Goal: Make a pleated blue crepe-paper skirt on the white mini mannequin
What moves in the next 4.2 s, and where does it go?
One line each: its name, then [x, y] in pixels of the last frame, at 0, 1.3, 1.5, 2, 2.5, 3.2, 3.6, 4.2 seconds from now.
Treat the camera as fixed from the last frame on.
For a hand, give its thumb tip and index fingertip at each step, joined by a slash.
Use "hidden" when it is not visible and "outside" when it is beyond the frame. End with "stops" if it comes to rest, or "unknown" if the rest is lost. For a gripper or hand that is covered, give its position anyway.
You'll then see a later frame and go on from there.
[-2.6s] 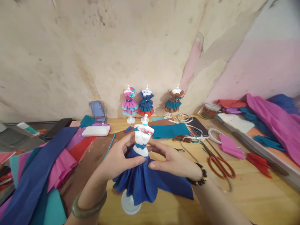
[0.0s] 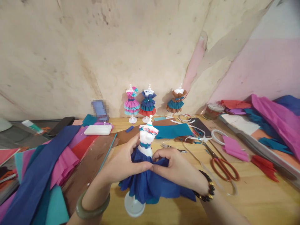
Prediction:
white mini mannequin: [144, 152] [144, 155] [145, 155] [145, 157] [135, 153] [130, 152] stops
blue crepe-paper skirt strip: [156, 181] [156, 185] [157, 185] [157, 186] [144, 170] [138, 168] stops
left hand: [152, 163]/[149, 134] [147, 164]/[152, 144] [147, 164]/[153, 145] [153, 162]/[153, 145] [143, 147]/[142, 132] [137, 142]/[136, 135] [140, 144]/[139, 133] [140, 144]/[138, 132]
right hand: [149, 166]/[151, 170] [151, 163]/[154, 165] [152, 162]/[155, 164] [152, 163]/[156, 165] [160, 176]/[148, 168] [146, 180]/[140, 182] [145, 189]/[142, 189] [142, 185]/[138, 182]

